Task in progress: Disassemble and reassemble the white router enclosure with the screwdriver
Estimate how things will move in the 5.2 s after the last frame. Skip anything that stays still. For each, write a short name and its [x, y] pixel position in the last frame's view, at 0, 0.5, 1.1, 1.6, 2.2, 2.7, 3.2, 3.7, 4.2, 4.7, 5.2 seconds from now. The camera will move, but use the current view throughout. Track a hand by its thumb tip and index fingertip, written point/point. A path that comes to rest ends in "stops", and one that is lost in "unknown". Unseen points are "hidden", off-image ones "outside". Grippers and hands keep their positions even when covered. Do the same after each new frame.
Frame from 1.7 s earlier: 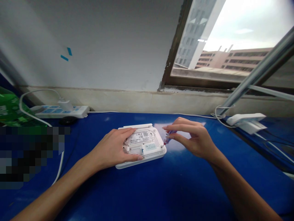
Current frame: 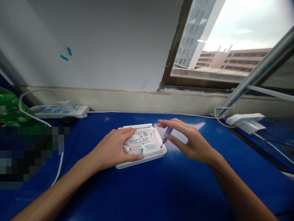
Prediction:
small purple-handled screwdriver: [167, 134] [168, 134] [167, 135] [167, 136] [166, 135] [167, 135] [166, 135] [165, 136] [170, 136] [164, 143] [162, 145]
right hand: [167, 137]/[159, 122] [164, 139]/[162, 127] [168, 138]/[159, 120] [167, 138]/[158, 123] [165, 141]/[156, 128] [165, 139]/[157, 126] [164, 141]/[157, 127] [168, 141]/[157, 129] [167, 141]/[165, 137] [170, 142]/[172, 149] [169, 145]/[169, 150]

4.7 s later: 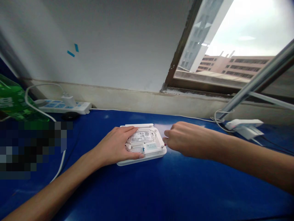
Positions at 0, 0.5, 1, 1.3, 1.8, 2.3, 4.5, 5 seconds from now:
right hand: [172, 142]/[174, 149] [170, 146]/[171, 150] [172, 146]/[168, 150] [172, 149]/[168, 149] [165, 148]/[167, 149] [171, 149]/[168, 148] unknown

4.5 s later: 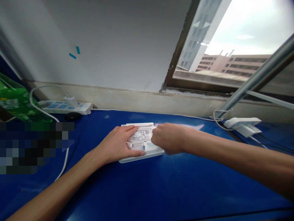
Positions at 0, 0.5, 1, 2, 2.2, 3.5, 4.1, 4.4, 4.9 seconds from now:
white router: [142, 142] [142, 142] [142, 142] [139, 139] [138, 138] hidden [141, 135] stops
small purple-handled screwdriver: hidden hidden hidden [176, 127] [180, 131] [170, 138] [166, 142] [167, 141] [165, 137]
small black screw: hidden hidden hidden [167, 134] [167, 134] [156, 140] [151, 146] stops
left hand: [144, 154]/[140, 128] [144, 155]/[138, 127] [144, 154]/[140, 127] [144, 141]/[138, 128] [140, 139]/[135, 130] unknown

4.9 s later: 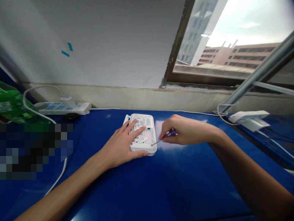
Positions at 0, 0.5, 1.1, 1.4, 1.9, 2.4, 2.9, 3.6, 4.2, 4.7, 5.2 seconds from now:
small purple-handled screwdriver: [166, 136] [153, 132] [157, 133] [155, 132] [156, 135] [157, 137] [157, 137] [156, 136] [156, 137] [157, 136] [157, 135]
right hand: [166, 140]/[159, 143] [150, 134]/[143, 130] [155, 132]/[153, 124] [159, 129]/[152, 119] [156, 130]/[152, 124] [155, 134]/[150, 130] [153, 135]/[149, 128] [156, 133]/[150, 125] [154, 134]/[151, 129] [155, 133]/[152, 126] [155, 133]/[151, 126]

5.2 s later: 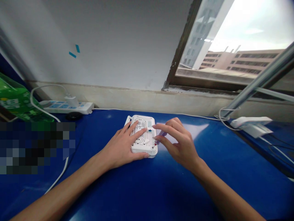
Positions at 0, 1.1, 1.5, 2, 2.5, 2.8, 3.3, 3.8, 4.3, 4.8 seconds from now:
right hand: [157, 135]/[153, 128] [161, 134]/[151, 122] [161, 132]/[152, 122] [161, 133]/[152, 122] [159, 136]/[151, 123] [155, 139]/[150, 130] [157, 143]/[148, 137] [157, 138]/[155, 129] [164, 142]/[164, 147] [161, 143]/[163, 145]

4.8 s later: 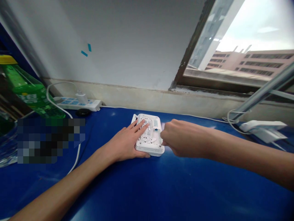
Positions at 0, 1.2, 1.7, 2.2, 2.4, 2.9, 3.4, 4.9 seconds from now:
small purple-handled screwdriver: hidden hidden hidden hidden hidden [167, 140] [181, 125] [183, 128]
left hand: [150, 157]/[149, 123] [149, 158]/[149, 124] [148, 158]/[149, 124] [149, 157]/[150, 124] [149, 158]/[149, 124] [138, 158]/[147, 126] [163, 133]/[153, 120] [137, 152]/[141, 115]
right hand: [169, 143]/[171, 145] [166, 144]/[169, 150] [166, 145]/[167, 149] [165, 144]/[168, 151] [165, 145]/[166, 148] [168, 140]/[167, 143] [180, 125]/[176, 126] [183, 130]/[181, 129]

